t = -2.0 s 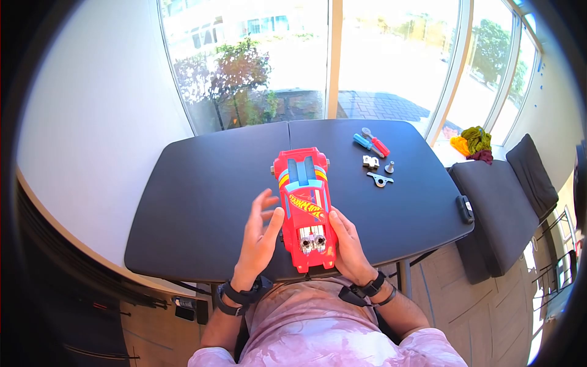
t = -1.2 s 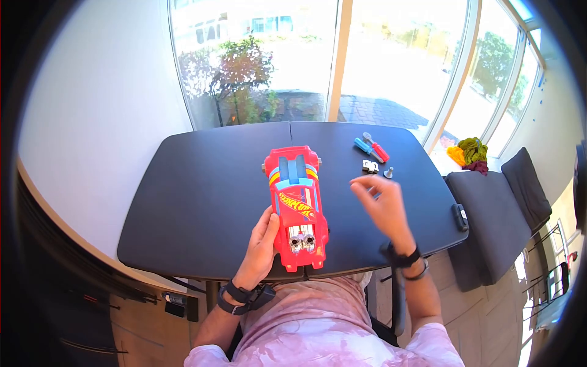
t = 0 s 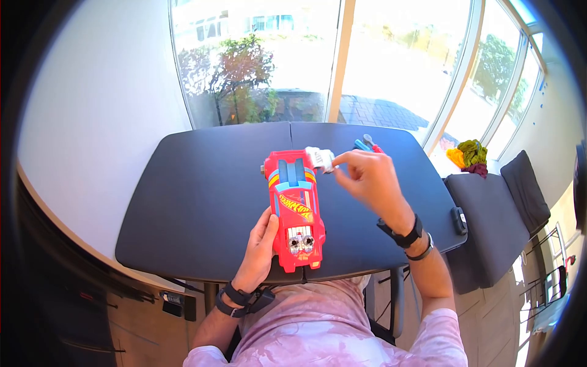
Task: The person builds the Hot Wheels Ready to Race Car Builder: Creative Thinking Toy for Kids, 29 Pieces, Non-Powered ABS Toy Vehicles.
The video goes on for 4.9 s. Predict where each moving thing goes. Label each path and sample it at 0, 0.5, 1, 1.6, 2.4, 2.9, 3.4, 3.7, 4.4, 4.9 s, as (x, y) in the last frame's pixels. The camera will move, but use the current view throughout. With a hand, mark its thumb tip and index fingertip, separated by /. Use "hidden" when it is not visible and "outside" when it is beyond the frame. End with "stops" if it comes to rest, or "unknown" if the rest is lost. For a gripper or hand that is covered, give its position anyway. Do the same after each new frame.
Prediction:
red and yellow toy car: (295, 209) (294, 208) (295, 208) (298, 207) (297, 184) (302, 197) (275, 201) (281, 200) (285, 201) (286, 202)
chrome toy engine piece: (320, 159) (292, 171) (294, 170) (297, 169) hidden hidden hidden hidden hidden hidden
gray bumper piece with ring: (378, 185) (378, 185) (378, 185) (378, 185) (378, 185) (378, 185) (378, 186) (377, 186) (342, 147) (277, 149)
left hand: (272, 214)/(283, 206) (274, 215)/(283, 204) (274, 215)/(283, 203) (274, 216)/(282, 202) (281, 225)/(280, 194) (283, 231)/(281, 197) (272, 230)/(269, 207) (280, 235)/(271, 208) (281, 238)/(274, 208) (283, 237)/(276, 208)
right hand: (339, 172)/(340, 168) (308, 179)/(310, 175) (308, 158)/(316, 138) (294, 168)/(298, 160) (290, 242)/(315, 185) (331, 218)/(311, 194) (365, 184)/(366, 181) (383, 187)/(384, 183) (351, 155)/(352, 155) (289, 151)/(296, 153)

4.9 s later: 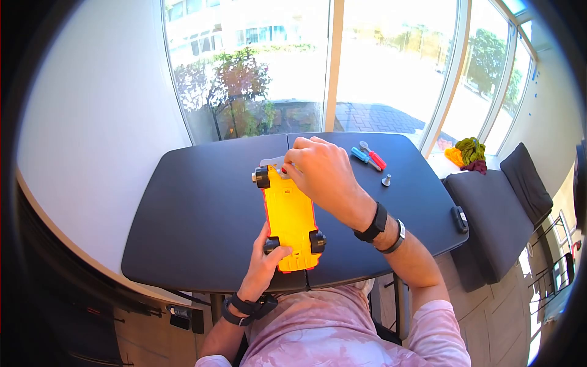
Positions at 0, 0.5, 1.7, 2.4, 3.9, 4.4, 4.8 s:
gray toy screw: (386, 181) (386, 181) hidden (297, 158) (277, 169) stops
right hand: (290, 165)/(296, 166) (290, 169)/(296, 168) (386, 178)/(383, 178) (304, 166)/(305, 154) (286, 185)/(289, 170) (286, 177)/(284, 162) (287, 176)/(286, 161)

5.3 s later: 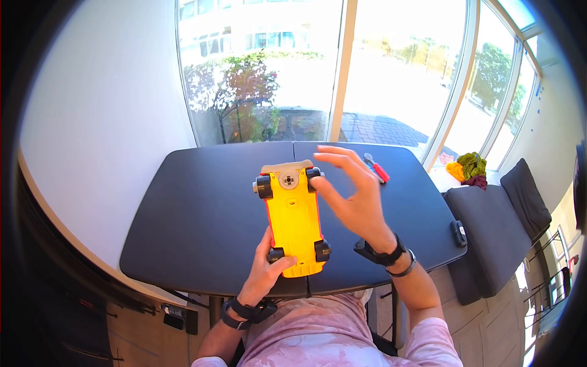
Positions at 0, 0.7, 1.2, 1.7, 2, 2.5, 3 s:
red and yellow toy car: (293, 220) (315, 218) (315, 202) (304, 194) (302, 203) stops
chrome toy engine piece: hidden (322, 247) (319, 239) (307, 215) (303, 222) stops
left hand: (295, 257)/(285, 223) (276, 207)/(264, 174) (298, 241)/(288, 203) (292, 217)/(292, 195) (290, 221)/(292, 206) (289, 222)/(291, 208) (282, 238)/(280, 221)
right hand: (318, 180)/(321, 161) (334, 239)/(325, 216) (331, 225)/(332, 198) (320, 199)/(316, 198) (314, 206)/(313, 208) (313, 208)/(313, 210) (330, 211)/(331, 209)

